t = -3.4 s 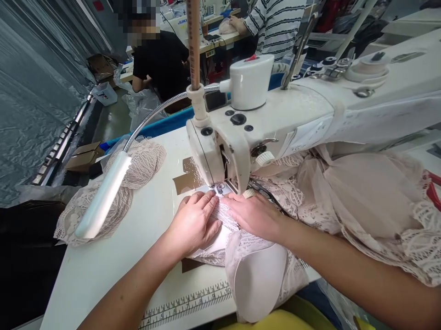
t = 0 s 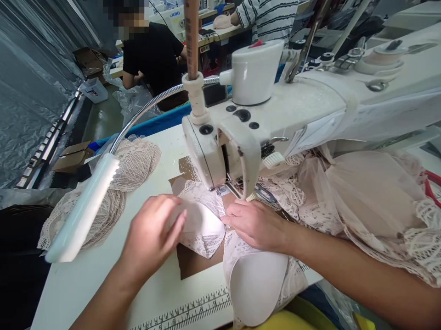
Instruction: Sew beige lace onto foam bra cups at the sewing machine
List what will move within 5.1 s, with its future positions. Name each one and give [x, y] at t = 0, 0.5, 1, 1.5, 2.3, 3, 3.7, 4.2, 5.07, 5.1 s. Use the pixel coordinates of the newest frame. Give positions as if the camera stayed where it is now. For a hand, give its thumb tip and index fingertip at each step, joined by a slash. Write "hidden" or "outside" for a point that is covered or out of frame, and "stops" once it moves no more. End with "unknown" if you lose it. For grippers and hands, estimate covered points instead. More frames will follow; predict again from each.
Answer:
joined pair of beige lace bra cups: [233, 247] [233, 247] [232, 246] [233, 244] [233, 243] [229, 248] [231, 285] [229, 274] [228, 299] [227, 299]
left hand: [186, 212]/[186, 208] [213, 219]/[222, 208] [211, 216]/[220, 201] [210, 211]/[222, 201] [207, 205]/[214, 205] [203, 212]/[205, 201] [208, 224]/[201, 235] [176, 202]/[194, 208] [201, 273]/[195, 267] [194, 274]/[188, 273]
right hand: [235, 224]/[229, 226] [235, 210]/[228, 210] [233, 209]/[223, 202] [235, 206]/[223, 200] [236, 209]/[221, 203] [229, 210]/[223, 210] [221, 232]/[230, 237] [222, 226]/[241, 232] [257, 262]/[256, 248] [267, 266]/[264, 252]

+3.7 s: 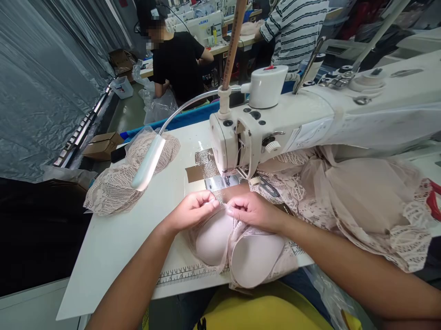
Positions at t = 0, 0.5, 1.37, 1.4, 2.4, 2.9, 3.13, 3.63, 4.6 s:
joined pair of beige lace bra cups: [233, 244] [233, 240] [230, 250] [230, 250] [129, 172] stops
foam bra cup with beige lace: hidden hidden hidden hidden hidden hidden hidden [373, 200] outside
dark metal thread snips: [270, 190] [270, 190] [270, 190] [270, 190] [270, 190] [276, 201] [279, 207] [410, 226] [352, 251]
left hand: [218, 201]/[211, 211] [194, 183]/[206, 192] [208, 239]/[203, 236] [203, 239]/[198, 238] [127, 202]/[120, 186] [224, 216]/[220, 193] [293, 308]/[302, 279] [370, 189]/[341, 173] [188, 302]/[196, 298]
right hand: [228, 211]/[235, 216] [229, 206]/[244, 213] [256, 238]/[256, 228] [263, 242]/[262, 233] [200, 202]/[195, 202] [264, 188]/[258, 188] [287, 210]/[278, 207] [420, 231]/[394, 231] [354, 249]/[337, 260]

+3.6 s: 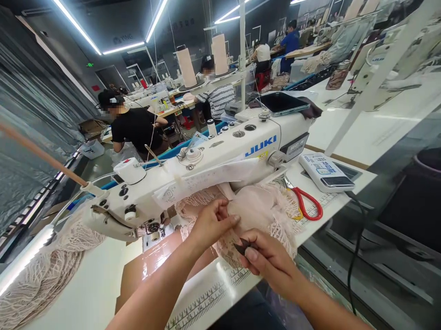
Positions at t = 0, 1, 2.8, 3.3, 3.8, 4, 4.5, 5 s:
foam bra cup with beige lace: [248, 225] outside [101, 327] outside outside outside outside outside
dark metal thread snips: [246, 247] [222, 285] hidden hidden [215, 256] stops
left hand: [239, 217]/[231, 205] outside outside/[122, 322] outside outside outside outside outside
right hand: [248, 251]/[241, 255] [214, 284]/[217, 299] outside unknown

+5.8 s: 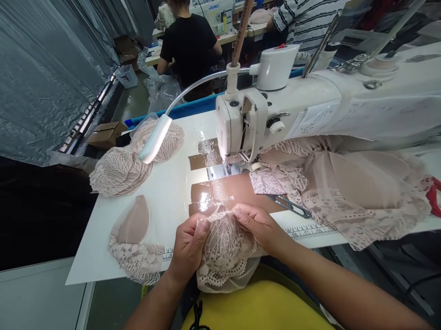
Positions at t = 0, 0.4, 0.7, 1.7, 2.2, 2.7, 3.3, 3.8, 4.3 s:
foam bra cup with beige lace: [226, 249] [223, 253] [224, 226] [228, 211] [223, 250] [221, 256] [231, 256] [227, 258] [230, 256]
left hand: [207, 219]/[211, 235] [204, 216]/[209, 236] [206, 233]/[210, 210] [212, 289]/[209, 295] [219, 259]/[226, 236] [215, 241]/[216, 238] [213, 252]/[215, 249] [222, 244]/[222, 238] [228, 231]/[226, 237]
right hand: [234, 210]/[238, 225] [228, 219]/[236, 234] [241, 204]/[237, 215] [239, 215]/[238, 218] [222, 233]/[233, 243] [221, 236]/[233, 246] [225, 233]/[232, 238] [227, 237]/[233, 242] [229, 229]/[235, 234]

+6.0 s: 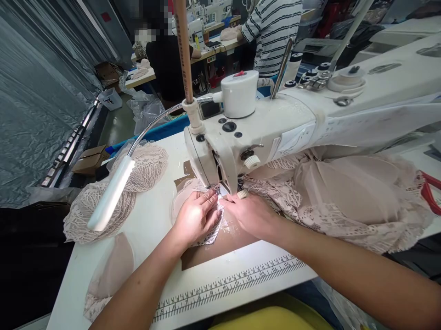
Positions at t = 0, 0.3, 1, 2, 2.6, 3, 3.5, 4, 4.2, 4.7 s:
foam bra cup with beige lace: [197, 213] [197, 214] [195, 205] [154, 229] [150, 228] [117, 270] [116, 275] stops
foam bra cup with beige lace: [110, 275] [110, 275] [110, 275] [117, 323] outside [235, 321] [221, 306] outside [230, 309] [222, 302]
left hand: [220, 210]/[221, 196] [219, 212]/[222, 197] [213, 201]/[216, 197] [75, 306]/[89, 291] [173, 256]/[171, 236] [150, 304]/[141, 267] [177, 307]/[190, 273] outside/[206, 269] outside/[206, 318] [221, 325]/[216, 272]
right hand: [234, 207]/[224, 206] [233, 206]/[223, 206] [234, 208]/[221, 205] [226, 213]/[218, 205] [262, 309]/[251, 292] unknown

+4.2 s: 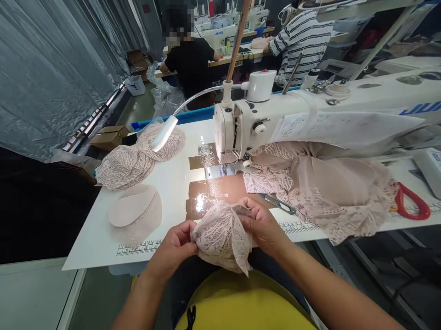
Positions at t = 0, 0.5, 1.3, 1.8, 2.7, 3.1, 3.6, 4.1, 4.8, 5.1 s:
foam bra cup with beige lace: [223, 237] [219, 229] [216, 224] [231, 224] [222, 241] [224, 240] [225, 237] [226, 233] [208, 183] [209, 180]
left hand: [205, 247]/[204, 241] [217, 236]/[217, 214] [217, 230]/[219, 210] [204, 247]/[206, 227] [216, 217]/[218, 223] [216, 210]/[215, 220] [219, 215]/[220, 221] [214, 207]/[213, 215] [228, 187]/[229, 194] [226, 186]/[226, 191]
right hand: [235, 217]/[240, 217] [236, 199]/[225, 205] [231, 213]/[227, 220] [232, 217]/[238, 218] [221, 213]/[228, 219] [221, 214]/[225, 221] [224, 215]/[228, 220] [224, 210]/[228, 215] [237, 182]/[228, 185] [233, 188]/[229, 189]

